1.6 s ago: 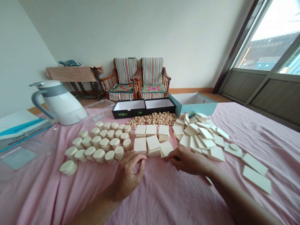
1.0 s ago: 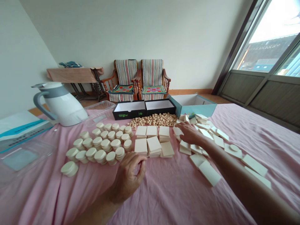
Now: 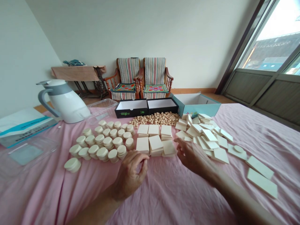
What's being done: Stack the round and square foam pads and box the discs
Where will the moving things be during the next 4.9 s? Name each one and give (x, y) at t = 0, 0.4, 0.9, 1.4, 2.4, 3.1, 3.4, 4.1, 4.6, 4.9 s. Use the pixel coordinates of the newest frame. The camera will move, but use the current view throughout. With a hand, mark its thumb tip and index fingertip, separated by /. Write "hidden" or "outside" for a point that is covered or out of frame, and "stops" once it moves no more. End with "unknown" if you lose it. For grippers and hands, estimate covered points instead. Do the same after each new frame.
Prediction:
left hand: (145, 160)/(148, 162) (144, 160)/(148, 162) (143, 159)/(148, 158) (145, 160)/(152, 158) (145, 160)/(152, 156) (143, 158)/(150, 157) (143, 160)/(150, 158) (146, 162)/(155, 156) stops
right hand: (182, 149)/(175, 143) (180, 151)/(174, 143) (176, 153)/(171, 144) (170, 157)/(164, 154) (169, 158)/(162, 154) (166, 137)/(163, 124) (168, 138)/(161, 124) (155, 144)/(155, 137) (155, 146)/(155, 139) (160, 140)/(159, 134)

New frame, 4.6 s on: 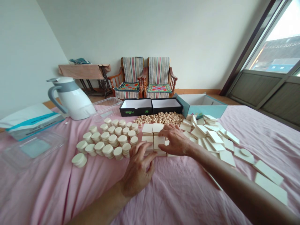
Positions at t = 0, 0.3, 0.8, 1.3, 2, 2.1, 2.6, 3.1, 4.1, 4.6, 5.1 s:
square foam pad: hidden hidden (192, 143) (180, 141) (172, 146) (172, 146) (172, 146) hidden hidden hidden hidden
square foam pad: (187, 135) (187, 135) (187, 135) (187, 135) (187, 135) (188, 136) (188, 134) (172, 144) stops
square foam pad: hidden hidden hidden hidden hidden hidden hidden (198, 134) (195, 135) (184, 141) (180, 137)
left hand: (151, 160)/(159, 153) (150, 159)/(158, 154) (155, 171)/(155, 184) (152, 169)/(155, 180) stops
right hand: (160, 145)/(160, 139) (165, 139)/(164, 133) (195, 147)/(190, 138) (182, 149)/(177, 135) (194, 135)/(189, 130) (193, 140)/(185, 132) (187, 140)/(182, 129) (173, 150)/(170, 140) (203, 128)/(200, 130) (187, 146)/(181, 135) (183, 143)/(177, 131)

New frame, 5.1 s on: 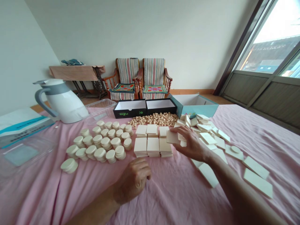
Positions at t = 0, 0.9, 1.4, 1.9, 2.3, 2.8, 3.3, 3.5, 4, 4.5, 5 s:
square foam pad: (173, 137) (166, 143) stops
square foam pad: (208, 138) (210, 139) (207, 137) (182, 141) (178, 153) stops
square foam pad: hidden (183, 137) (183, 137) (183, 137) (183, 137) (183, 137) (182, 136) (186, 137) (178, 137) (174, 134) (174, 134)
right hand: (176, 144)/(170, 131) (210, 147)/(199, 134) (209, 139)/(201, 134) (184, 144)/(177, 146) (190, 139)/(184, 136) (196, 139)/(194, 133) (181, 139)/(180, 136) (187, 138)/(186, 134) (173, 128)/(177, 130) (188, 124)/(184, 118) (180, 125)/(178, 123)

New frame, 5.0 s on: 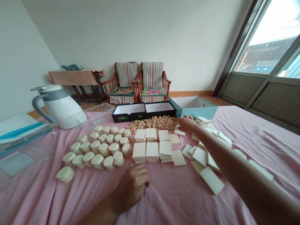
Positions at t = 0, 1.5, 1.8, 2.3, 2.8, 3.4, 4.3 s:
square foam pad: (180, 131) (180, 132) (177, 129) (173, 136) (174, 136) (174, 137) hidden
square foam pad: hidden hidden hidden (186, 125) (186, 125) (186, 125) (176, 133)
right hand: (180, 128)/(177, 126) (181, 135)/(178, 129) (177, 133)/(176, 127) (174, 143)/(168, 131) (176, 143)/(168, 131) (174, 144)/(169, 130) (176, 138)/(173, 128)

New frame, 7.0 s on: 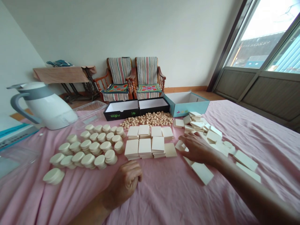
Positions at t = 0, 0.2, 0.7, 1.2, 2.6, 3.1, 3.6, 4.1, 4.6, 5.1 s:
square foam pad: (181, 146) (181, 146) (173, 149) (171, 149) hidden hidden hidden hidden hidden hidden
square foam pad: hidden hidden hidden (189, 145) (171, 148) hidden hidden hidden hidden hidden
square foam pad: hidden hidden hidden (185, 142) (183, 139) (172, 148) stops
right hand: (180, 149)/(182, 145) (179, 147)/(183, 144) (175, 155)/(168, 143) (185, 148)/(187, 139) (181, 143)/(183, 138) (173, 141)/(176, 139) (176, 153)/(174, 141) (177, 152)/(174, 139) (172, 147)/(164, 143) (178, 142)/(169, 138)

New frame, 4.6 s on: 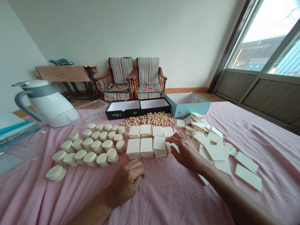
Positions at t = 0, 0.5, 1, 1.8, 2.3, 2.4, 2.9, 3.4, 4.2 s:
square foam pad: hidden hidden (191, 157) (199, 148) (202, 169) (201, 168) (161, 175) (138, 175) (146, 174)
square foam pad: (204, 180) (204, 180) (204, 180) (204, 180) (207, 174) (206, 173) (160, 178) (136, 179) (147, 179)
left hand: (139, 172)/(143, 180) (139, 172)/(143, 180) (138, 169)/(142, 179) (138, 169)/(143, 178) (138, 168)/(142, 177) (138, 168)/(142, 177) (144, 171)/(147, 165) (123, 161)/(125, 152) (147, 183)/(151, 166)
right hand: (173, 147)/(165, 142) (179, 142)/(171, 138) (190, 158)/(194, 154) (198, 156)/(190, 142) (218, 174)/(193, 168) (215, 174)/(194, 167) (165, 188)/(159, 173) (141, 189)/(139, 170) (174, 159)/(171, 161)

